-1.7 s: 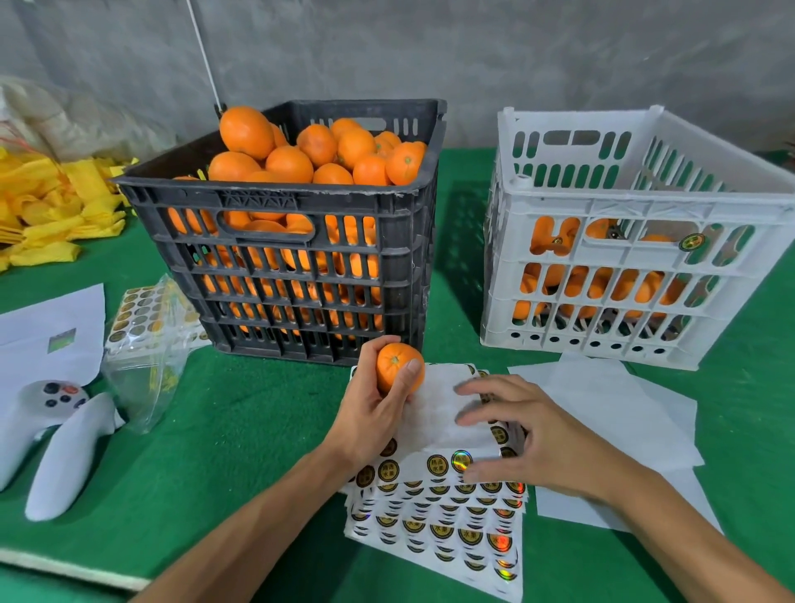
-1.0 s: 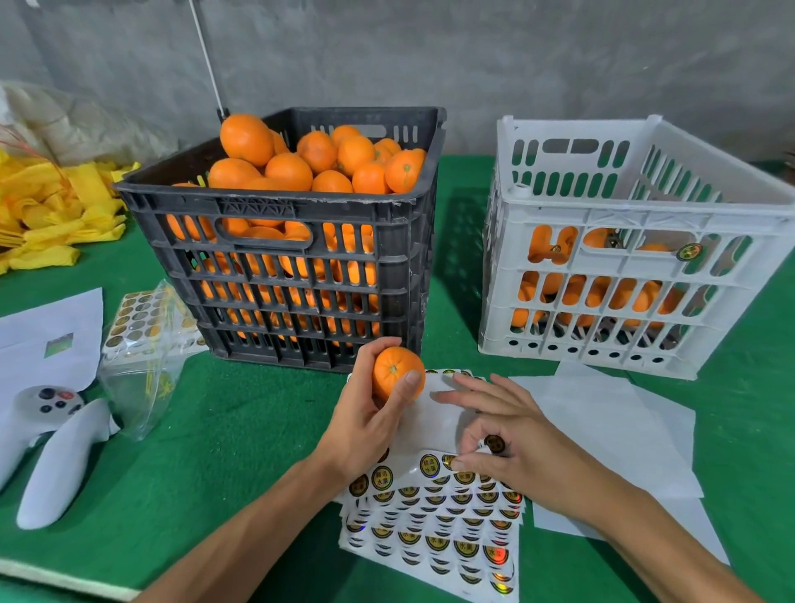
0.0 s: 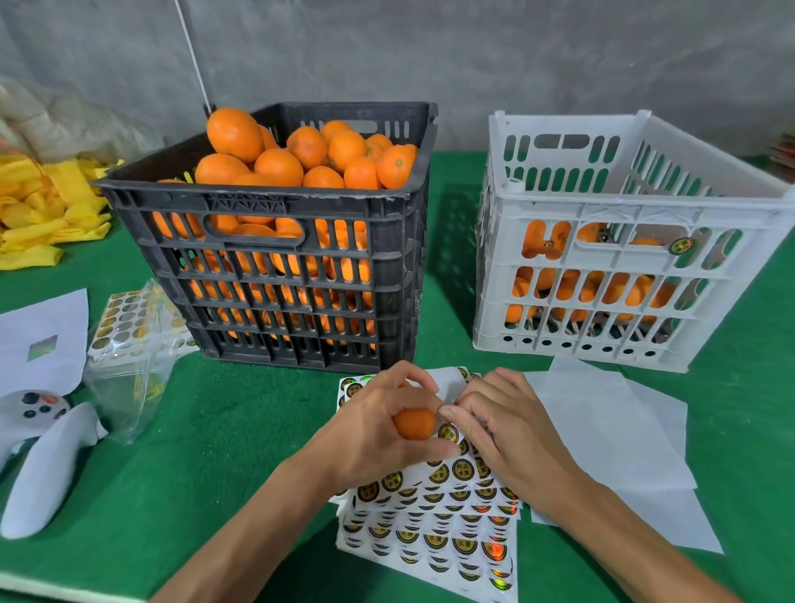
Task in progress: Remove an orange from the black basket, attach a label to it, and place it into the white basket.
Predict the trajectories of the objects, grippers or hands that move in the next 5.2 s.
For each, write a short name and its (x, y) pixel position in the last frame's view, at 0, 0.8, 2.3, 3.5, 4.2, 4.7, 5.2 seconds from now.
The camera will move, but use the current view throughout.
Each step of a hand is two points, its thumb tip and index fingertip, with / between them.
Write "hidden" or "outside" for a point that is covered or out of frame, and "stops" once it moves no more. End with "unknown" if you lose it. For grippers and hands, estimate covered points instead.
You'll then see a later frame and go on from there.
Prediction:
orange: (415, 419) (402, 408) (541, 189) hidden hidden hidden hidden
orange: (234, 134) (234, 134) (234, 134) (453, 291) (408, 369) (410, 377) (405, 368)
white sheet of round labels: (429, 441) (424, 416) (424, 416) (424, 416) (415, 451) (413, 448) (411, 441)
round gold and black label: (444, 416) (432, 388) hidden hidden hidden hidden hidden
round gold and black label: hidden hidden hidden (436, 461) (436, 461) (432, 461) (428, 447)
left hand: (461, 444)/(453, 417) (426, 383)/(428, 384) (517, 171)/(518, 137) (457, 322)/(465, 241) (430, 389)/(404, 335) (428, 392)/(407, 340) (417, 380)/(399, 334)
right hand: (448, 401)/(463, 419) (440, 391)/(430, 398) (518, 227)/(568, 152) (458, 304)/(465, 235) (423, 487)/(403, 443) (423, 472)/(423, 452) (423, 457)/(421, 435)

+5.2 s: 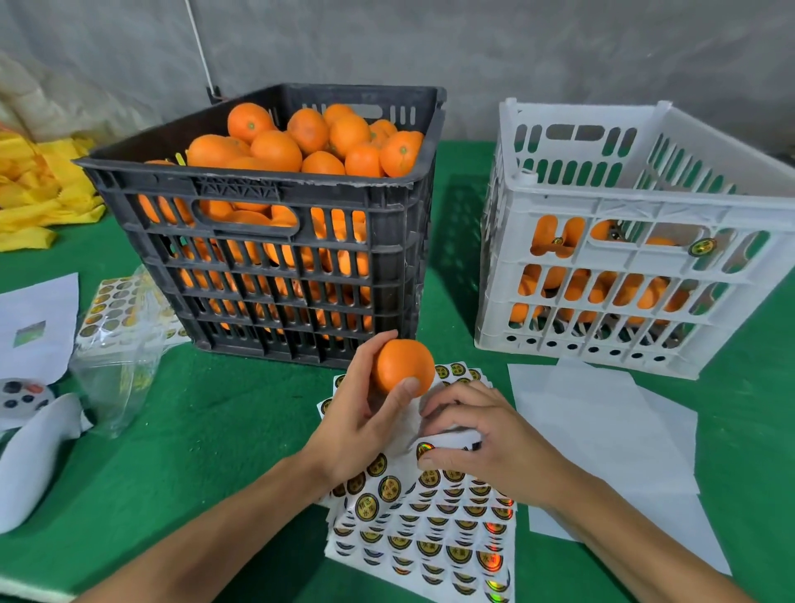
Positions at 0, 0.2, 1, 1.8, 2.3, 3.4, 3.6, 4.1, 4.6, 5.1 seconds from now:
orange: (404, 368) (407, 370) (408, 373) (409, 373) (409, 372) (418, 363) (460, 290) (608, 129) hidden hidden
round gold and black label: (425, 453) (423, 447) (424, 465) (418, 463) hidden (443, 363) (488, 277) hidden hidden hidden
left hand: (416, 382)/(399, 332) (418, 385)/(400, 333) (415, 378)/(407, 338) (415, 380)/(409, 339) (413, 379)/(407, 339) (428, 377)/(413, 327) (472, 300)/(453, 253) (433, 131)/(419, 112) (288, 193)/(243, 167) (353, 255)/(305, 188)
right hand: (419, 462)/(418, 439) (418, 443)/(424, 438) (417, 476)/(424, 452) (415, 460)/(410, 444) (420, 463)/(416, 460) (444, 397)/(456, 336) (454, 342)/(500, 264) (538, 204)/(595, 153) (517, 228)/(563, 175) (378, 339)/(371, 310)

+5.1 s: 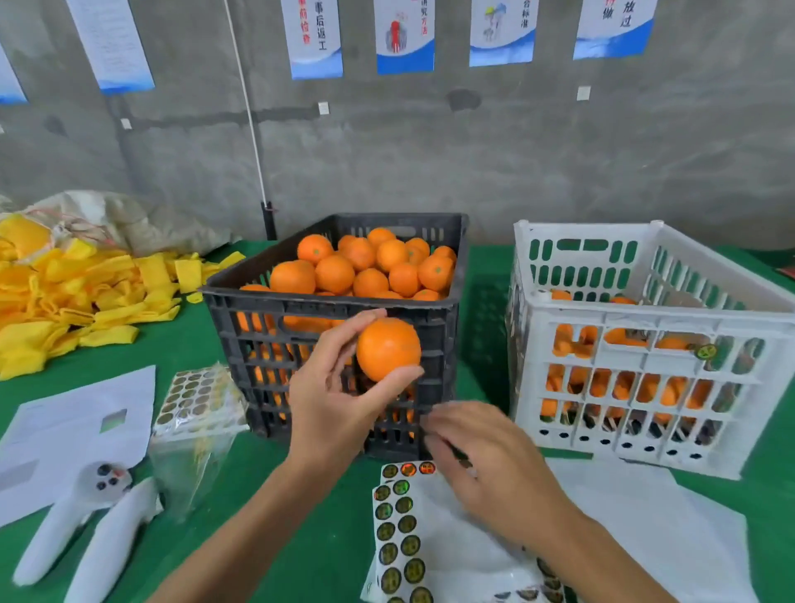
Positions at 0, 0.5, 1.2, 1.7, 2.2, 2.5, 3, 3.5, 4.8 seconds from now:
orange: (388, 349) (437, 485) (425, 480) (430, 481) (438, 477) (495, 393) hidden hidden hidden
orange: (436, 272) (436, 272) (436, 272) (436, 272) (436, 272) (436, 272) (439, 272) (439, 261) (453, 467)
white sheet of round labels: (453, 541) (477, 593) (482, 562) (478, 556) (478, 556) (478, 556) hidden hidden (497, 570)
round gold and black label: hidden hidden (459, 514) (456, 470) hidden hidden hidden hidden hidden
left hand: (409, 368)/(373, 317) (442, 484)/(433, 448) (415, 462)/(421, 451) (422, 463)/(430, 452) (433, 460)/(442, 444) (483, 382)/(488, 351) (443, 275)/(442, 257) (443, 273)/(443, 243) (466, 497)/(456, 442)
right hand: (426, 437)/(417, 409) (457, 541)/(475, 514) (458, 520)/(453, 503) (476, 458)/(453, 468) (448, 501)/(446, 445) (478, 421)/(511, 358) (564, 279)/(563, 314) (570, 277)/(569, 321) (466, 502)/(462, 494)

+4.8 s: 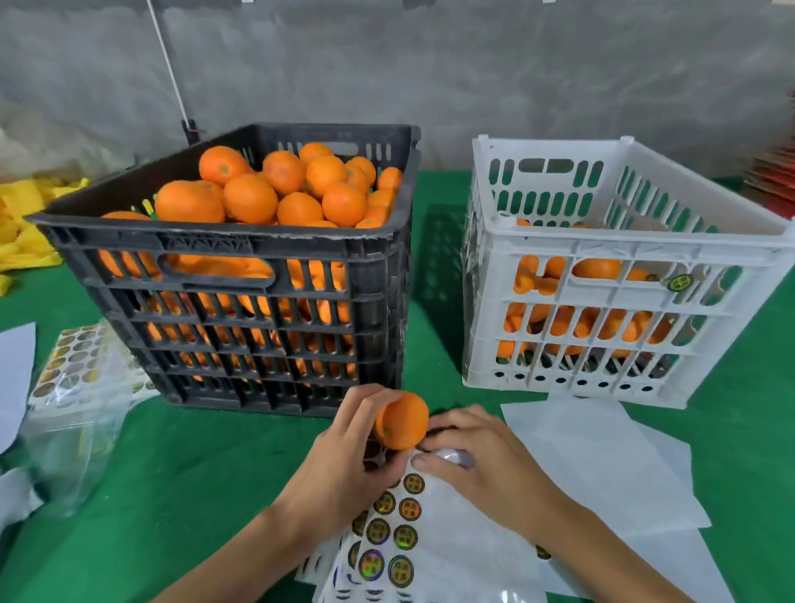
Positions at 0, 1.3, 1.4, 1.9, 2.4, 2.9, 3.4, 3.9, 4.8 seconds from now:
orange: (401, 419) (399, 422) (401, 412) (571, 171) hidden hidden hidden hidden hidden
orange: (189, 204) (189, 204) (189, 204) (189, 204) (214, 165) (263, 91) (369, 422) (373, 420) (398, 438)
white sheet of round labels: (447, 528) (447, 535) (447, 535) (447, 535) (447, 535) (447, 535) (466, 541) (453, 528) (473, 530)
left hand: (415, 452)/(403, 393) (412, 452)/(403, 396) (410, 445)/(403, 384) (505, 227)/(565, 149) (239, 180)/(217, 153) (318, 144)/(265, 42) (384, 421)/(367, 380) (389, 423)/(370, 380) (409, 445)/(395, 394)
right hand: (414, 457)/(411, 445) (415, 437)/(419, 397) (401, 446)/(425, 384) (567, 207)/(590, 153) (497, 246)/(526, 229) (499, 243)/(523, 228) (395, 476)/(398, 466) (409, 521)/(403, 463) (432, 462)/(428, 474)

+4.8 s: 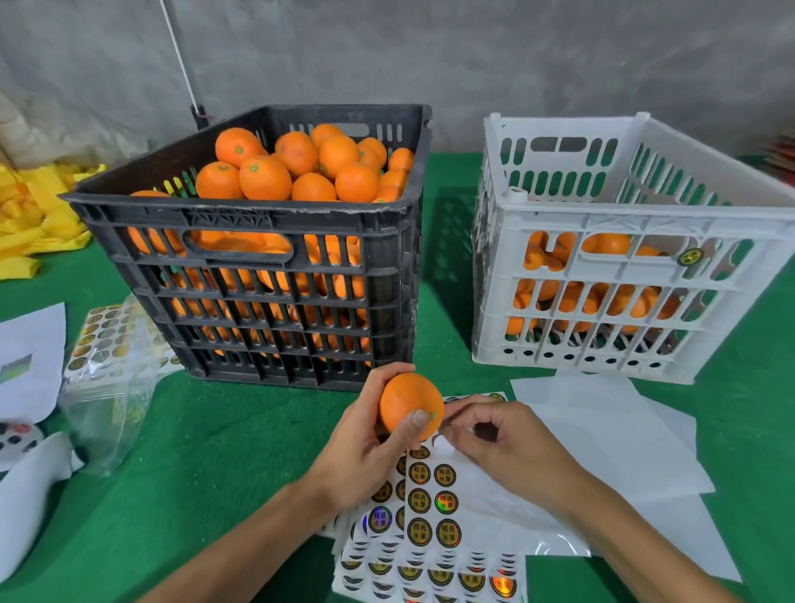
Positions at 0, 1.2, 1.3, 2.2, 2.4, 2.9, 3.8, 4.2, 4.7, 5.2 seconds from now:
orange: (411, 405) (578, 121) (631, 66) hidden hidden hidden hidden hidden hidden hidden
orange: hidden hidden hidden hidden (344, 145) (433, 367) (412, 399) (404, 393) stops
white sheet of round labels: (482, 491) (488, 431) (488, 431) (488, 431) (488, 431) (488, 431) (459, 472) (449, 469) (451, 467) (447, 474)
left hand: (422, 411)/(408, 366) (563, 156)/(513, 86) (578, 137)/(569, 45) (315, 181)/(313, 168) (363, 128)/(350, 110) (459, 394)/(443, 318) (416, 401)/(413, 363) (408, 391)/(404, 358) (391, 377)/(400, 359) (396, 380)/(404, 361)
right hand: (443, 430)/(439, 441) (540, 209)/(616, 143) (587, 168)/(669, 97) (544, 216)/(568, 205) (483, 215)/(511, 182) (419, 399)/(452, 316) (431, 419)/(453, 412) (421, 471)/(417, 428) (415, 470)/(417, 435) (418, 449)/(415, 439)

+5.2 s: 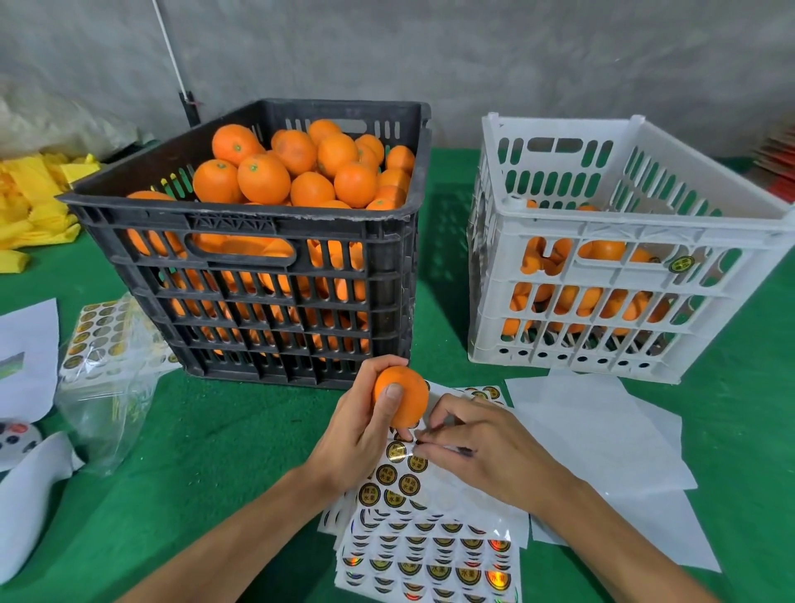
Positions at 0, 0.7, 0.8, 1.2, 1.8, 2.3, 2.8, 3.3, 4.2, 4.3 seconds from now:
orange: (400, 397) (403, 397) (405, 387) (574, 148) hidden hidden hidden hidden hidden hidden
orange: (263, 179) (263, 179) (263, 179) (263, 179) (329, 166) (458, 140) (404, 397) (402, 398) stops
left hand: (397, 382)/(403, 362) (396, 374)/(407, 365) (400, 364)/(416, 357) (562, 139)/(558, 97) (294, 176)/(290, 126) (479, 174)/(463, 99) (400, 387)/(401, 362) (393, 390)/(394, 367) stops
right hand: (417, 449)/(413, 439) (415, 414)/(416, 379) (398, 438)/(420, 367) (547, 196)/(621, 109) (505, 188)/(521, 178) (499, 185)/(495, 145) (419, 442)/(417, 395) (415, 487)/(406, 453) (411, 499)/(407, 444) (410, 497)/(406, 446)

